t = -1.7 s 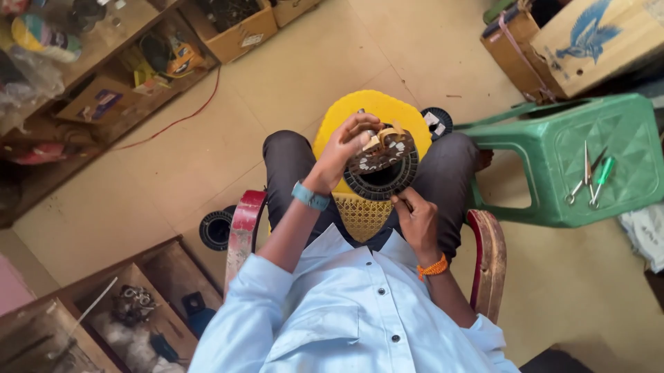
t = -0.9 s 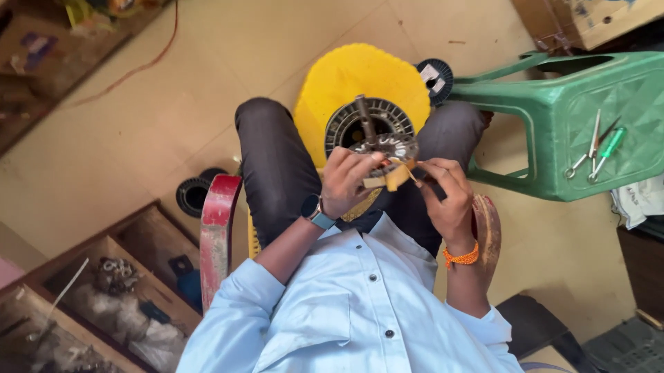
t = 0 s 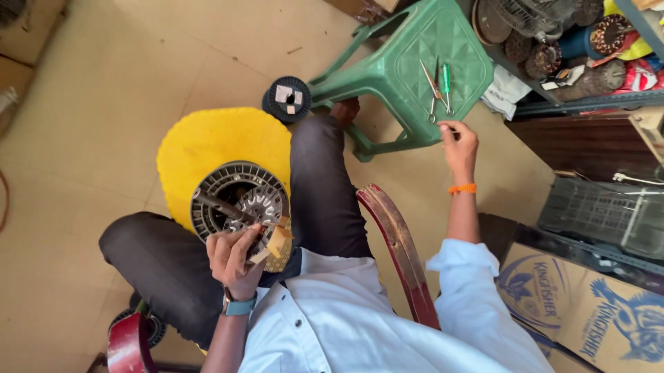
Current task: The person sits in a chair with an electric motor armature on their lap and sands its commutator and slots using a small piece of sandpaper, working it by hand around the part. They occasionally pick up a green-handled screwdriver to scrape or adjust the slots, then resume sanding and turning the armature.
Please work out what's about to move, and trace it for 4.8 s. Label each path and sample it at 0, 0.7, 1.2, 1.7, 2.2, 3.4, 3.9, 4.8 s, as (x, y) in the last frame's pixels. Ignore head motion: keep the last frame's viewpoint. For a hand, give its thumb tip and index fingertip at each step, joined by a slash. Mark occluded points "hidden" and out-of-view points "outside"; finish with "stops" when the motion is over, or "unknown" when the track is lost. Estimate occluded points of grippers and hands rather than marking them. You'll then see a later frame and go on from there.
slotted metal motor armature with shaft: (256, 221) (270, 215) (264, 220) (258, 226) (256, 223) stops
green-handled screwdriver: (447, 86) (399, 138) (340, 203) (321, 199) (327, 222) (322, 206) (327, 232) (305, 212)
small tan piece of sandpaper: (279, 242) (297, 227) (298, 236) (288, 235) (288, 237) (293, 234) (292, 236) (287, 232)
left hand: (266, 238)/(255, 225) (287, 227)/(269, 217) (277, 232)/(264, 224) (273, 233)/(253, 228) (275, 234)/(253, 226) (274, 234)/(254, 223) (274, 229)/(260, 218) (276, 230)/(253, 218)
right hand: (440, 120)/(436, 116) (463, 77)/(461, 68) (313, 220)/(331, 193) (302, 220)/(312, 184) (302, 235)/(307, 222) (298, 227)/(300, 205) (296, 237)/(299, 236) (279, 230)/(273, 223)

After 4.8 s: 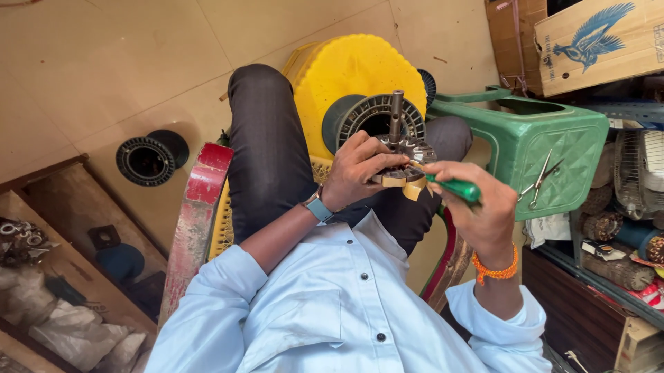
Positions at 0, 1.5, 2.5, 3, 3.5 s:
green-handled screwdriver: (449, 184) (459, 165) (437, 184) (418, 169) (423, 168)
right hand: (436, 181)/(443, 172) (459, 169)/(471, 157) (424, 183)/(437, 176) (417, 172)/(426, 157) (427, 171)/(437, 158)

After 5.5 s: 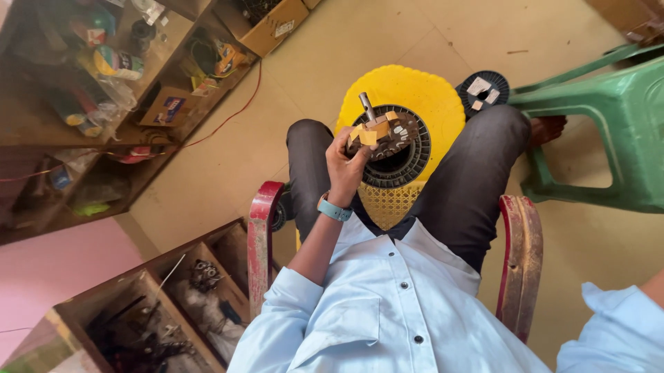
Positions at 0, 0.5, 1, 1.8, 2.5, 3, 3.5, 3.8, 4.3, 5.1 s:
slotted metal motor armature with shaft: (382, 135) (379, 134) (373, 132) (374, 134) (374, 134) (374, 134) (374, 134) (367, 132) (367, 128) (371, 124)
small tan piece of sandpaper: (371, 134) (369, 132) (382, 123) (349, 202) (353, 198) (371, 173) (419, 146) (394, 98) (381, 98) (375, 101)
left hand: (375, 145)/(367, 135) (370, 154)/(355, 123) (367, 118)/(361, 96) (352, 178)/(355, 166) (340, 183)/(345, 181) (346, 174)/(348, 179) (357, 163)/(358, 162) (344, 142)/(327, 110) (359, 138)/(338, 110) (372, 138)/(321, 88)

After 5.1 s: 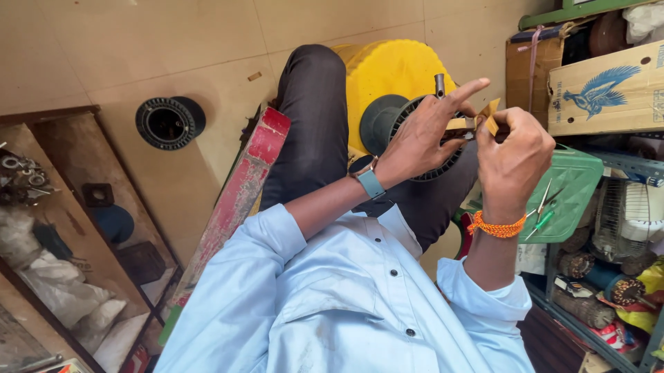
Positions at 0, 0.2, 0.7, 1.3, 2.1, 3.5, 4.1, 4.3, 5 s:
slotted metal motor armature with shaft: (451, 125) (451, 126) (451, 127) (446, 128) (432, 132) (440, 139) (440, 134) stops
small tan piece of sandpaper: (488, 115) (489, 119) (495, 120) (487, 118) (479, 125) (481, 144) (492, 156) (502, 174) (471, 190)
left hand: (462, 145)/(481, 81) (464, 142)/(476, 76) (470, 140)/(472, 95) (463, 141)/(468, 114) (464, 127)/(473, 118) (472, 144)/(472, 137) (486, 120)/(478, 118) (481, 173)/(478, 159) (470, 191)/(470, 180)
right hand: (485, 126)/(498, 122) (482, 122)/(493, 121) (490, 126)/(493, 132) (485, 125)/(491, 134) (480, 127)/(484, 131) (480, 147)/(488, 135) (505, 153)/(510, 148) (504, 173)/(515, 170) (467, 183)/(478, 191)

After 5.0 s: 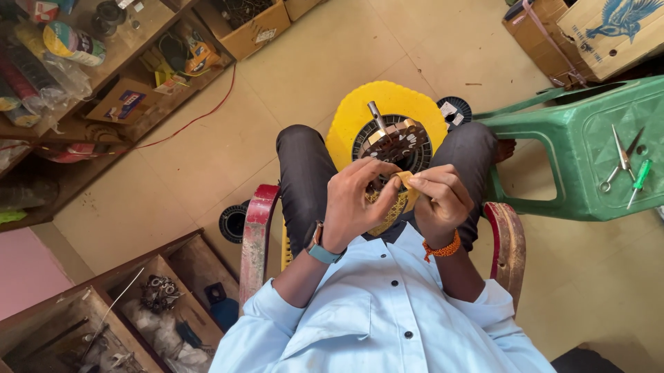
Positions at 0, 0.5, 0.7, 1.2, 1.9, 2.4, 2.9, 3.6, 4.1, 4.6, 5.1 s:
small tan piece of sandpaper: (405, 180) (378, 176) (376, 179) (378, 182) (371, 191) (383, 190) (385, 198) (395, 187) (397, 171) (395, 195) (399, 187)
left hand: (398, 181)/(393, 172) (374, 172)/(376, 166) (370, 171)/(372, 164) (372, 180)/(371, 172) (362, 170)/(366, 170) (379, 192)/(375, 161) (373, 195)/(379, 185) (374, 184)/(381, 180) (379, 180)/(380, 169) (387, 203)/(389, 191) (387, 200)/(390, 195)
right hand: (409, 175)/(413, 178) (395, 180)/(386, 171) (384, 194)/(389, 171) (381, 185)/(385, 179) (379, 196)/(381, 182) (394, 197)/(394, 187) (386, 202)/(390, 193) (400, 188)/(398, 175) (391, 175)/(393, 162) (395, 200)/(398, 188) (396, 201)/(400, 183)

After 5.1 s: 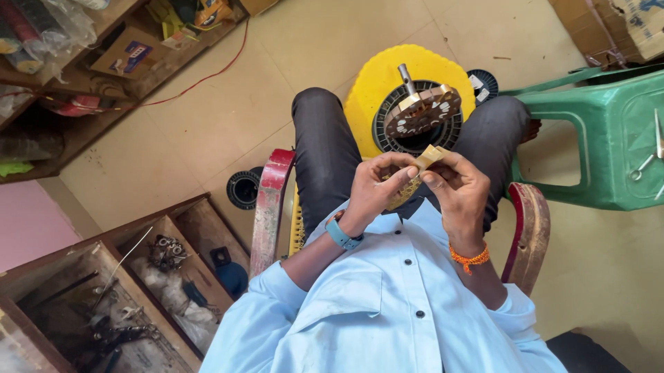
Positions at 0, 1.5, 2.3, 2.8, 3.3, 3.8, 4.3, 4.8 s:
slotted metal motor armature with shaft: (422, 112) (422, 112) (422, 112) (422, 112) (422, 112) (414, 101) stops
small tan piece of sandpaper: (427, 159) (437, 152) (445, 161) (443, 158) (454, 124) (439, 96) (441, 89) (451, 87)
left hand: (413, 171)/(416, 167) (420, 173)/(418, 163) (423, 179)/(419, 169) (419, 171)/(416, 164) (406, 130)/(400, 117) (425, 101)/(421, 80) (425, 102)/(420, 83) (431, 109)/(418, 81)
right hand: (424, 173)/(429, 154) (434, 163)/(433, 156) (434, 169)/(431, 159) (432, 165)/(429, 159) (449, 124)/(450, 119) (437, 100)/(446, 94) (434, 96)/(444, 94) (442, 90)/(451, 94)

